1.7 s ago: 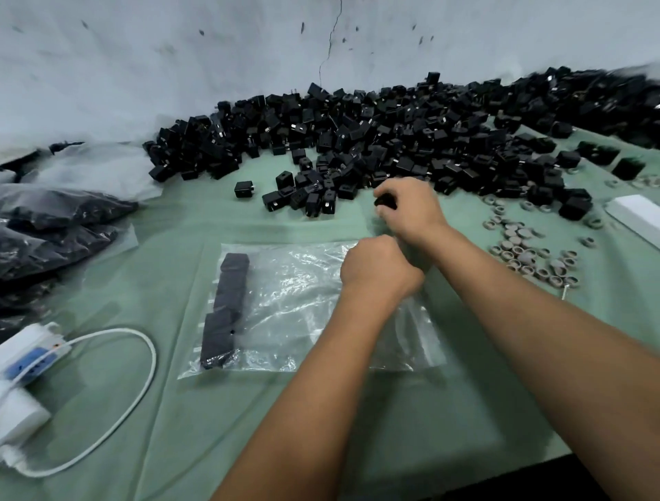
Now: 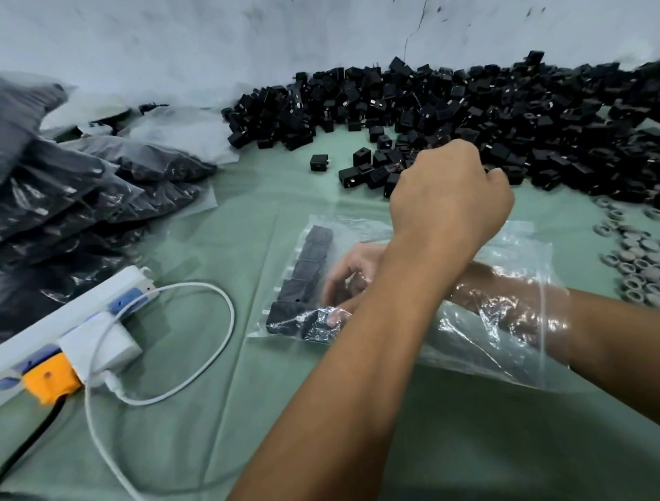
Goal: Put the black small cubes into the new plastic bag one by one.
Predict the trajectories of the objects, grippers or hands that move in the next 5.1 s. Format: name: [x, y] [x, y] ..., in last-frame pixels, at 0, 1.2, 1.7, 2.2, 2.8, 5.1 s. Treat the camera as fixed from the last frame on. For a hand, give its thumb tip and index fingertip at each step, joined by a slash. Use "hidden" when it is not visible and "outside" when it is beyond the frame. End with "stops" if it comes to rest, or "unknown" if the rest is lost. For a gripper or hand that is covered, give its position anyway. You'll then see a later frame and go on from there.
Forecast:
clear plastic zip bag: [423, 305] [421, 304] [421, 305] [415, 308] [415, 291] [421, 280]
left hand: [488, 168]/[465, 194] [466, 167]/[445, 192] [437, 169]/[419, 195] [357, 175]/[354, 201] [330, 220]/[311, 208] [379, 146]/[385, 162]

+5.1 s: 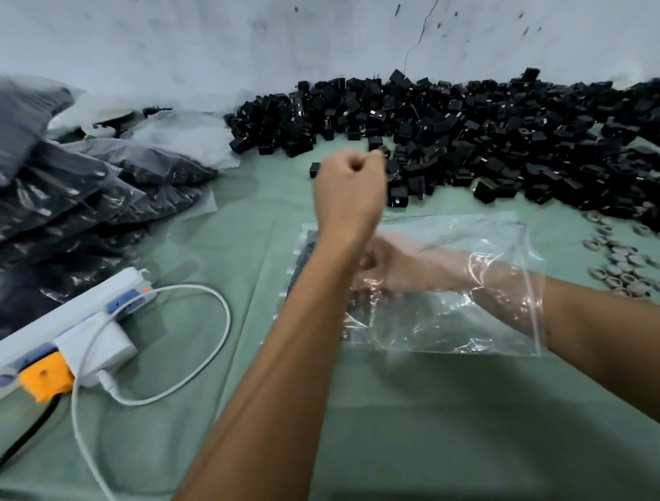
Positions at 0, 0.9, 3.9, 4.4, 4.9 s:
clear plastic zip bag: [412, 289] [410, 291] [404, 290] [400, 291] [394, 292]
left hand: [375, 159]/[380, 175] [332, 212]/[331, 232] unknown
right hand: [347, 275]/[345, 283] [364, 288]/[357, 287] [426, 295]/[409, 292] unknown

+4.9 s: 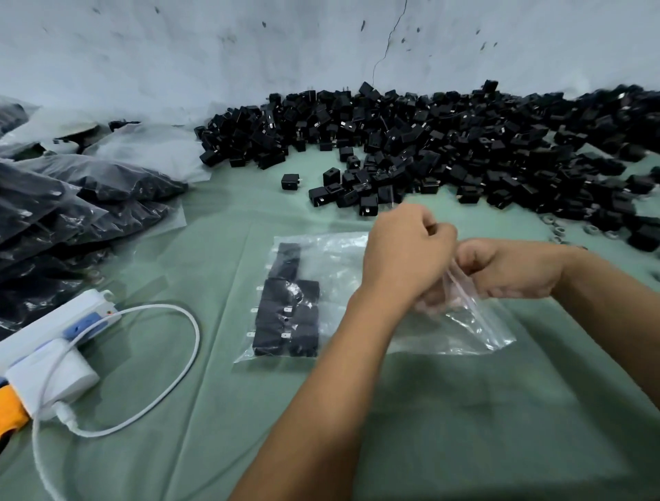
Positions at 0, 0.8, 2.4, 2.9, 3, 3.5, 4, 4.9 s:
clear plastic zip bag: [371, 300] [378, 305] [403, 311] [394, 310] [397, 311] [391, 313] [397, 306] [383, 311]
black cube plug adapter: [368, 205] [375, 212] [338, 269] [316, 274] [318, 274] hidden hidden hidden
left hand: [437, 228]/[426, 248] [434, 261]/[426, 280] [331, 184]/[333, 206] [292, 192]/[295, 210] [297, 194]/[300, 212] [347, 216]/[338, 246] [357, 231]/[344, 251] [404, 233]/[394, 240]
right hand: [444, 304]/[426, 300] [386, 218]/[361, 210] [335, 280]/[334, 258] [328, 271]/[321, 263] [324, 272]/[317, 261] [340, 277]/[334, 274] [470, 203]/[470, 216] [438, 183]/[431, 170]

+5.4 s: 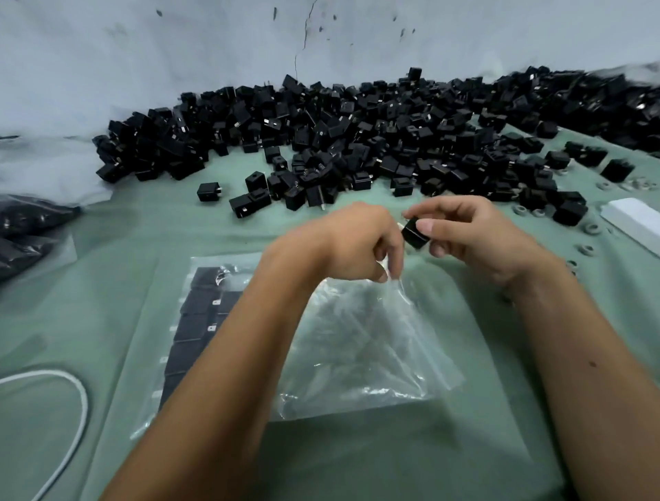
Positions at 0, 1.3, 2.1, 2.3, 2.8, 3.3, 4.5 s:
clear plastic zip bag: [309, 336] [322, 329] [315, 328] [315, 329] [313, 330] [318, 325] [300, 320]
black cube plug adapter: [416, 232] [282, 292] [243, 280] [230, 281] stops
left hand: [382, 275]/[401, 276] [201, 270]/[215, 259] [206, 274]/[212, 262] [205, 274]/[210, 262] [196, 274]/[197, 272] [193, 273]/[193, 273] [182, 269]/[187, 268]
right hand: [418, 228]/[405, 217] [295, 291]/[275, 278] [265, 287]/[251, 269] [280, 293]/[248, 272] [281, 283]/[260, 260] [332, 281]/[310, 275] [262, 320]/[239, 255]

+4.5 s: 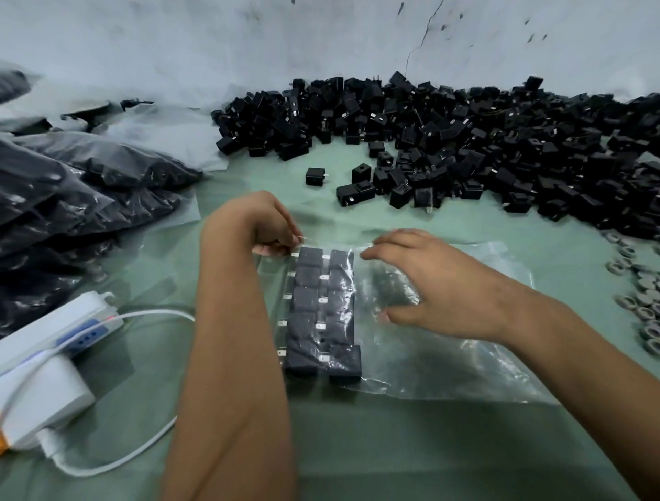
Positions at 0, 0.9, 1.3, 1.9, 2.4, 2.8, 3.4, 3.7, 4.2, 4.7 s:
clear plastic zip bag: [407, 320] [421, 327] [421, 327] [421, 327] [413, 329] [416, 320] [430, 326] [452, 326] [439, 322] [430, 326]
black cube plug adapter: hidden hidden hidden [507, 199] [539, 234] [504, 302] [449, 304] [430, 342] [409, 344] [384, 352]
left hand: [289, 245]/[294, 245] [317, 195]/[315, 201] [397, 254]/[366, 228] [393, 253]/[361, 233] [512, 294]/[536, 297] [480, 270]/[496, 266] [520, 271]/[539, 267] [518, 252]/[521, 239] [358, 237]/[363, 229] [353, 256]/[355, 247]
right hand: [373, 311]/[357, 243] [515, 242]/[518, 247] [440, 216]/[434, 206] [473, 193]/[479, 194] [540, 228]/[528, 221] [512, 317]/[487, 288] [463, 304]/[438, 283] [440, 343]/[418, 325] [414, 335]/[393, 327] [394, 350]/[378, 336]

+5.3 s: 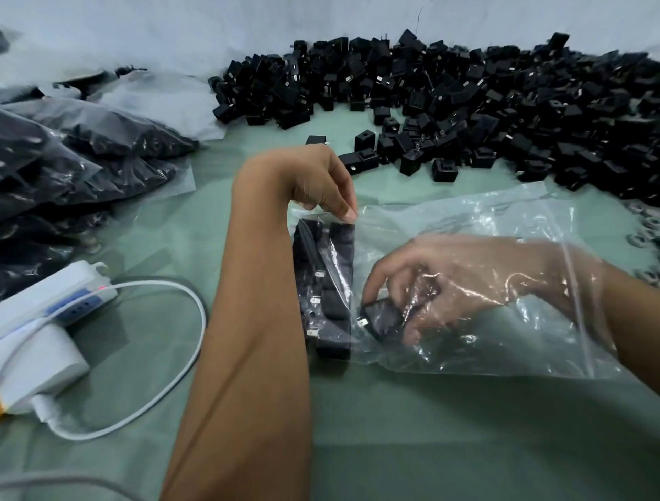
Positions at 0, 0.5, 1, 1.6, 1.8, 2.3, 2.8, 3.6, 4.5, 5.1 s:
clear plastic zip bag: [443, 289] [448, 288] [448, 289] [437, 289] [431, 292] [438, 296] [419, 292] [417, 296] [435, 297] [451, 294]
black cube plug adapter: [383, 318] [381, 333] [378, 341] stops
black cube plug adapter: [368, 159] [368, 159] [368, 159] [368, 159] [368, 159] [374, 159] [425, 133] [520, 270] [385, 297] [374, 308]
left hand: [350, 221]/[351, 214] [353, 220]/[354, 213] [350, 222]/[351, 215] [346, 220]/[346, 215] [350, 220]/[351, 214] [352, 201]/[349, 202] [383, 187]/[388, 185] [506, 250]/[530, 242] [488, 176]/[494, 162] [404, 130]/[406, 122]
right hand: [392, 336]/[357, 303] [390, 321]/[372, 314] [391, 323]/[373, 321] [451, 310]/[409, 306] [523, 294]/[499, 304] [388, 165]/[368, 151] [414, 137]/[408, 118] [542, 285]/[514, 263] [417, 299]/[398, 277] [373, 294]/[367, 297]

